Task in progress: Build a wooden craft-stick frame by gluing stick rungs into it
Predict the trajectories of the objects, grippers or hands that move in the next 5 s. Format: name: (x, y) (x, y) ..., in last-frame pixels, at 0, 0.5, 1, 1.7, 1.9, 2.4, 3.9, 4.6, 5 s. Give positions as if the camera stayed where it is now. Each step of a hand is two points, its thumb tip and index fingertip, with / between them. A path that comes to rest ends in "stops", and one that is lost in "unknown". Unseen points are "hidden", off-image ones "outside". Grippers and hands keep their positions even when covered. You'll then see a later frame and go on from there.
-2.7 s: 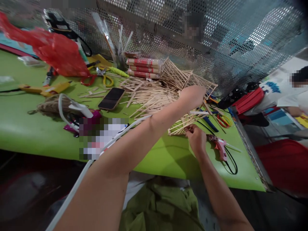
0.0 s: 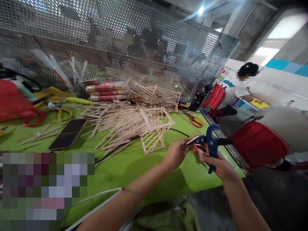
thin round wooden stick: (189, 142) (183, 138) (185, 140) stops
blue-handled cutter: (211, 144) (217, 138) (203, 143) (201, 142) (201, 142) (201, 143) (202, 139) (201, 141) (200, 141)
left hand: (194, 146)/(198, 140) (187, 138)/(190, 140) (187, 138)/(191, 144) (186, 140)/(191, 139) (185, 140)/(191, 140) (185, 140)/(190, 140) stops
right hand: (200, 154)/(197, 146) (206, 148)/(201, 139) (197, 149)/(195, 145) (198, 149)/(197, 148) (198, 149)/(197, 148) (198, 149)/(197, 148) (198, 147)/(197, 144) stops

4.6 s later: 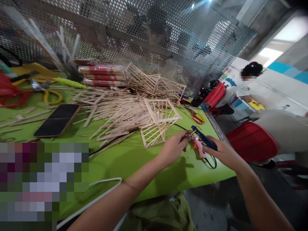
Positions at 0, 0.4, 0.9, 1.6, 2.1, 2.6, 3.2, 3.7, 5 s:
thin round wooden stick: (188, 137) (187, 136) (187, 136) (187, 136) (187, 137) (187, 137) (188, 136) (186, 131) (164, 132)
blue-handled cutter: (204, 139) (203, 138) (203, 139) (203, 138) (202, 139) (201, 139) (187, 119) (185, 127) (185, 127)
left hand: (188, 137)/(193, 134) (187, 137)/(192, 135) (186, 137)/(192, 136) (186, 137)/(193, 137) (186, 137)/(192, 137) (187, 137)/(192, 138) (187, 137)/(189, 140) (185, 133)/(187, 136) (148, 143)/(149, 140)
right hand: (201, 146)/(199, 141) (200, 146)/(198, 142) (200, 146)/(198, 143) (200, 147)/(198, 143) (199, 146)/(198, 144) (198, 145)/(199, 146) (184, 121)/(188, 118) (183, 116)/(180, 114) (168, 128)/(169, 129)

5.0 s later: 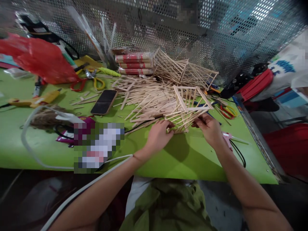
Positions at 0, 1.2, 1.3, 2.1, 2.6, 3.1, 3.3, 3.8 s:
left hand: (171, 131)/(173, 128) (195, 87)/(200, 87) (195, 88)/(199, 87) (195, 90)/(200, 90) (195, 92)/(201, 90) (193, 91)/(200, 89) stops

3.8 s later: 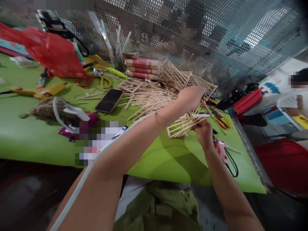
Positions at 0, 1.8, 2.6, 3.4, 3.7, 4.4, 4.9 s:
left hand: (196, 101)/(202, 100) (191, 94)/(197, 98) (191, 95)/(197, 98) (190, 96)/(197, 97) (191, 96)/(197, 95) (190, 97)/(197, 93) (191, 95)/(197, 93)
right hand: (192, 125)/(191, 123) (188, 123)/(191, 121) (189, 124)/(191, 124) (189, 124)/(192, 123) (192, 124)/(195, 124) (197, 163)/(194, 160) (221, 154)/(225, 154)

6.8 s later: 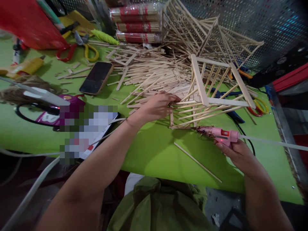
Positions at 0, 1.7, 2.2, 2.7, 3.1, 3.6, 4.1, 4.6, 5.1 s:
thin round wooden stick: (198, 162) (198, 162) (198, 162) (198, 162) (198, 162) (198, 162) (198, 162) (194, 162) (248, 139)
pink hot glue gun: (223, 136) (223, 136) (222, 136) (224, 135) (223, 137) (279, 132) (250, 142) (242, 145) (242, 145)
craft-stick frame with rungs: (210, 96) (211, 96) (210, 97) (210, 97) (209, 97) (203, 98) (204, 97) (208, 95) (207, 97)
right hand: (214, 141)/(207, 133) (214, 141)/(207, 133) (214, 141)/(207, 137) (214, 141)/(207, 134) (213, 143)/(206, 134) (263, 137)/(248, 139) (251, 140)/(250, 145) (210, 169)/(209, 174) (225, 148)/(225, 144)

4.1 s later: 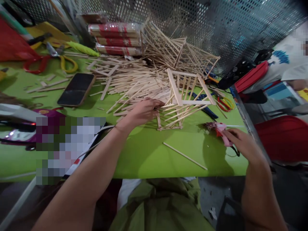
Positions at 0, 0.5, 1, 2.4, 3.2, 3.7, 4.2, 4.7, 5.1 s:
thin round wooden stick: (185, 156) (182, 156) (218, 128) (187, 116) stops
pink hot glue gun: (222, 131) (213, 133) stops
right hand: (224, 130)/(225, 134) (196, 160)/(196, 164) (205, 139)/(205, 136) (183, 119)/(186, 121) (183, 119)/(187, 120) stops

